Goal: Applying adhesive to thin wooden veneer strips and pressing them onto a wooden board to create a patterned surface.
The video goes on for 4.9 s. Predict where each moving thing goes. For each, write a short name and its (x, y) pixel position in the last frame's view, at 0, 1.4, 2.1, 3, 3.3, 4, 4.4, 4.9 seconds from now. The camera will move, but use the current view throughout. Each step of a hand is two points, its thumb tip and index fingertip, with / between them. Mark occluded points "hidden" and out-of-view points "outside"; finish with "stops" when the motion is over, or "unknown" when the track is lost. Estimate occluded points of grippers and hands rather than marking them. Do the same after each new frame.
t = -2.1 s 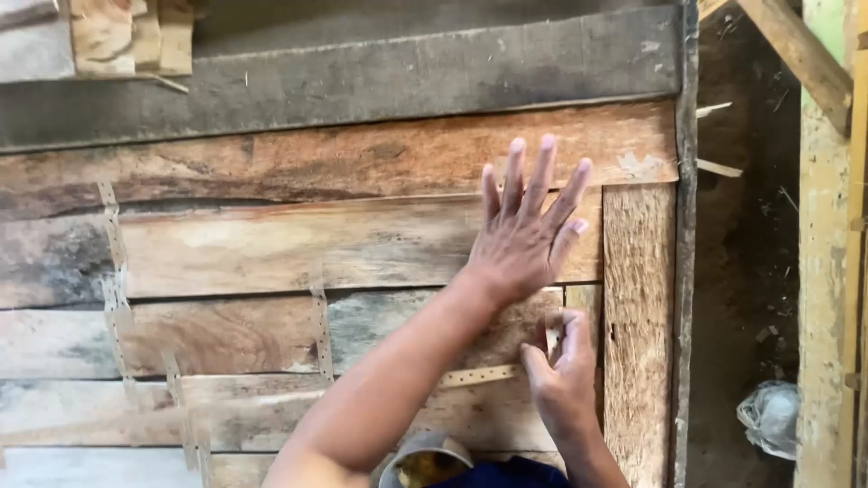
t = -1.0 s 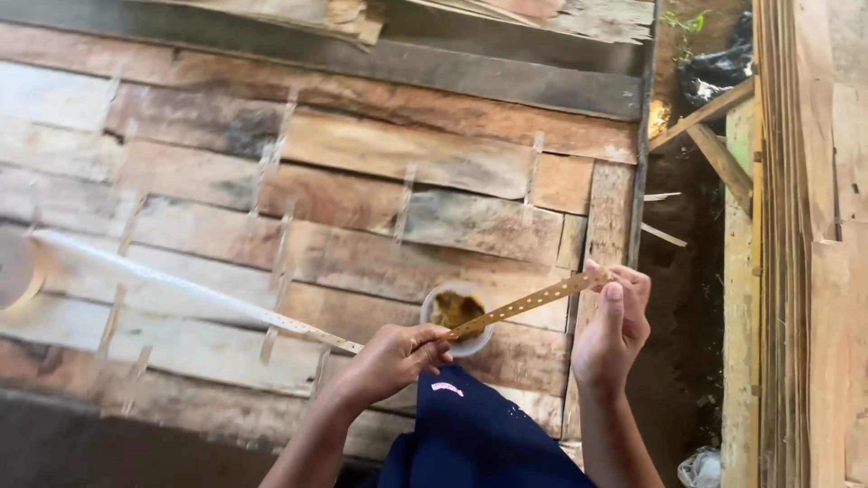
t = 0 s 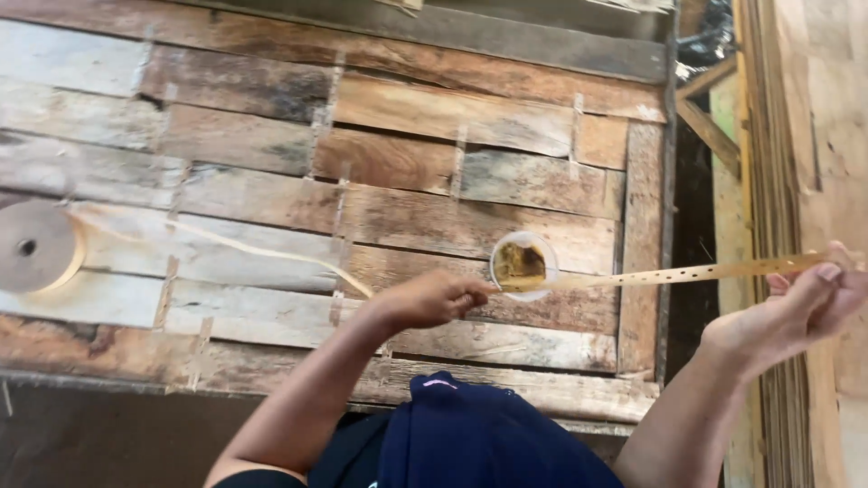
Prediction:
perforated brown paper tape strip: (651, 277) (567, 252) (476, 225) (648, 280) (628, 244) (608, 255) (604, 253) (629, 201)
left hand: (478, 304)/(489, 307) (495, 283)/(496, 301) (466, 287)/(505, 285) (637, 254)/(650, 261) (635, 203)/(634, 203) (596, 230)/(593, 230) (596, 230)/(594, 229) (652, 170)/(653, 169)
right hand: (835, 277)/(823, 261) (491, 300)/(502, 265) (511, 291)/(516, 250) (666, 310)/(664, 294) (631, 279)/(621, 273) (611, 217)/(616, 180) (609, 217)/(612, 183) (623, 232)/(611, 220)

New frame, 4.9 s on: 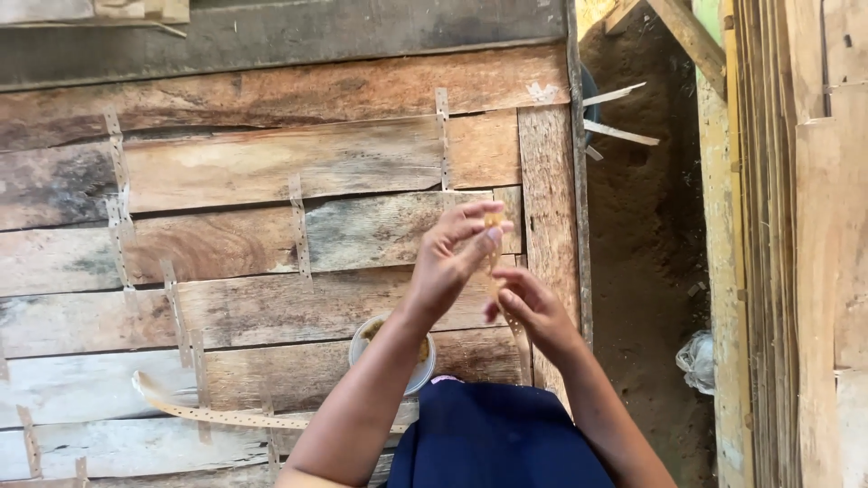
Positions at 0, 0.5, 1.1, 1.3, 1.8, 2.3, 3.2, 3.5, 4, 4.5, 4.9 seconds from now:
perforated brown paper tape strip: (495, 264) (501, 252) (492, 248) (492, 250) (492, 243) (493, 247) (499, 260) (500, 261) (497, 266) (499, 259) (502, 255)
left hand: (505, 237)/(510, 229) (500, 200)/(493, 170) (492, 180)/(485, 177) (494, 184)/(486, 179) (484, 176)/(475, 176) (489, 197)/(501, 177) (504, 235)/(502, 177) (511, 234)/(512, 208) (504, 251)/(510, 207) (507, 283)/(512, 206) (504, 283)/(511, 206)
right hand: (501, 298)/(492, 273) (509, 311)/(502, 317) (492, 290)/(487, 292) (493, 288)/(489, 291) (493, 284)/(487, 289) (494, 283)/(486, 293) (499, 286)/(492, 297) (500, 284)/(493, 296) (500, 284)/(492, 295) stops

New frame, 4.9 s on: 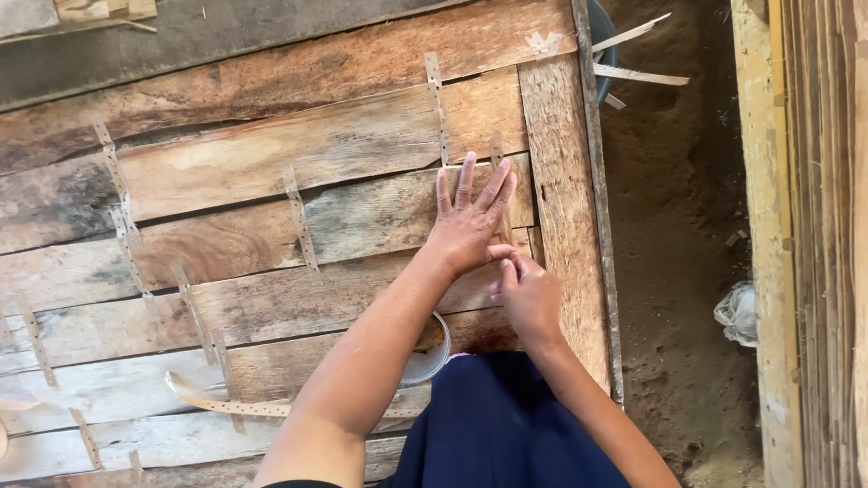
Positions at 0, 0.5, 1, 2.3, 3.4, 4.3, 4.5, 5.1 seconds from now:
perforated brown paper tape strip: (507, 233) (500, 274) (533, 308) (573, 335) (621, 361) (572, 375) (600, 404) (462, 373)
left hand: (514, 261)/(514, 179) (511, 260)/(511, 181) (504, 254)/(483, 169) (523, 308)/(548, 234) (541, 294)/(535, 240) (531, 320)/(565, 273) (574, 408)/(603, 408) (401, 421)/(411, 433)
right hand: (504, 259)/(494, 272) (467, 287)/(477, 297) (488, 195)/(564, 156) (574, 305)/(569, 278) (538, 334)/(536, 329) (564, 363)/(561, 353) (633, 413)/(642, 382) (539, 326)/(541, 306)

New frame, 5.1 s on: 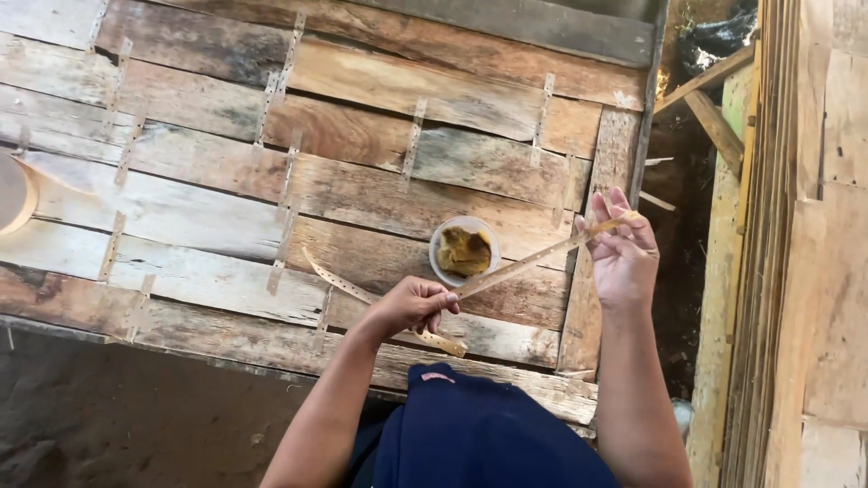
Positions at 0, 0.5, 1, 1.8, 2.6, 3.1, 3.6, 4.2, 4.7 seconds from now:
perforated brown paper tape strip: (529, 260) (480, 219) (496, 223) (514, 285) (578, 275) (575, 253) stops
left hand: (456, 296)/(456, 313) (440, 266)/(432, 225) (434, 257)/(434, 225) (491, 350)/(516, 368) (584, 225)/(580, 213) (574, 211)/(573, 205) (583, 204)/(575, 201) (578, 209)/(576, 193) (588, 218)/(591, 209)
right hand: (601, 236)/(614, 212) (628, 206)/(640, 176) (441, 292)/(446, 250) (527, 268)/(529, 230) (578, 329)/(575, 321) (577, 298)/(578, 306) (574, 293)/(595, 273) stops

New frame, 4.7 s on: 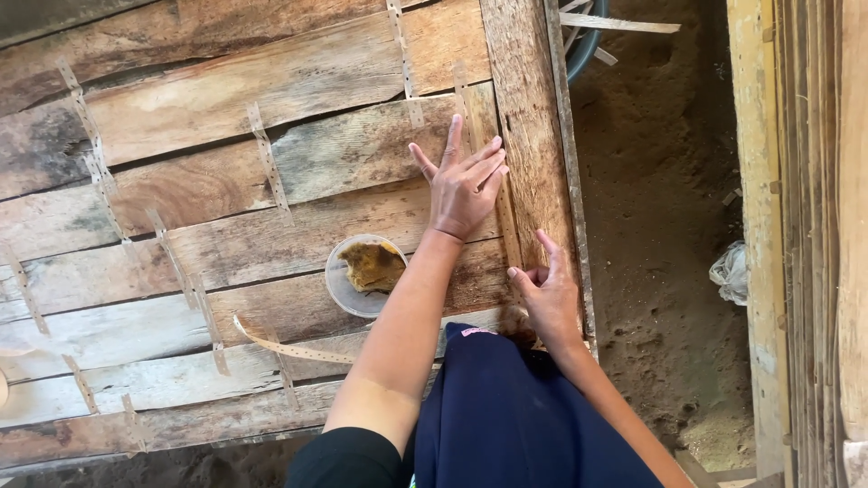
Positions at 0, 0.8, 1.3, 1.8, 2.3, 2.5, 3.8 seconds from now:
perforated brown paper tape strip: (507, 224) (508, 233) (510, 239) (511, 245) (512, 249) (511, 248) (503, 287)
left hand: (508, 164)/(507, 152) (513, 190)/(504, 150) (516, 205)/(511, 165) (516, 223)/(509, 176) (520, 249)/(506, 175) (521, 256)/(507, 175) (516, 258)/(491, 171)
right hand: (514, 269)/(541, 229) (512, 272)/(539, 229) (510, 269)/(538, 227) (512, 268)/(540, 228) (511, 272)/(541, 231) (511, 274)/(540, 234) (504, 177)/(556, 128)

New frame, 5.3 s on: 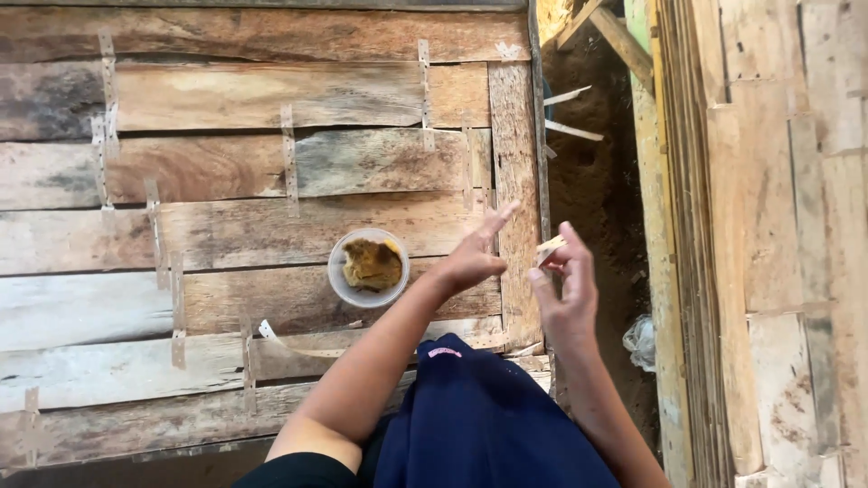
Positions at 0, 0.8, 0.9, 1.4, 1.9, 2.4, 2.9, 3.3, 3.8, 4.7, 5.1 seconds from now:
perforated brown paper tape strip: (548, 251) (425, 267) (425, 255) (425, 252) (435, 225) (285, 271) (108, 402) (252, 401) (303, 379) (343, 229) (409, 287)
left hand: (499, 273)/(519, 199) (259, 333)/(267, 348) (265, 319)/(269, 335) (327, 286)/(327, 299) (347, 274)/(347, 290) (150, 292)/(177, 325) (44, 433)/(117, 436) (198, 409)/(207, 435) (213, 393)/(230, 397) (368, 301)/(383, 259) (358, 314)/(373, 260)
right hand: (527, 276)/(562, 227) (589, 246)/(595, 198) (586, 239)/(588, 184) (612, 250)/(662, 203) (355, 310)/(353, 262) (355, 307)/(363, 258) (365, 311)/(349, 258) (317, 382)/(311, 389) (378, 379)/(370, 393) (403, 285)/(401, 296) (434, 302)/(430, 317)

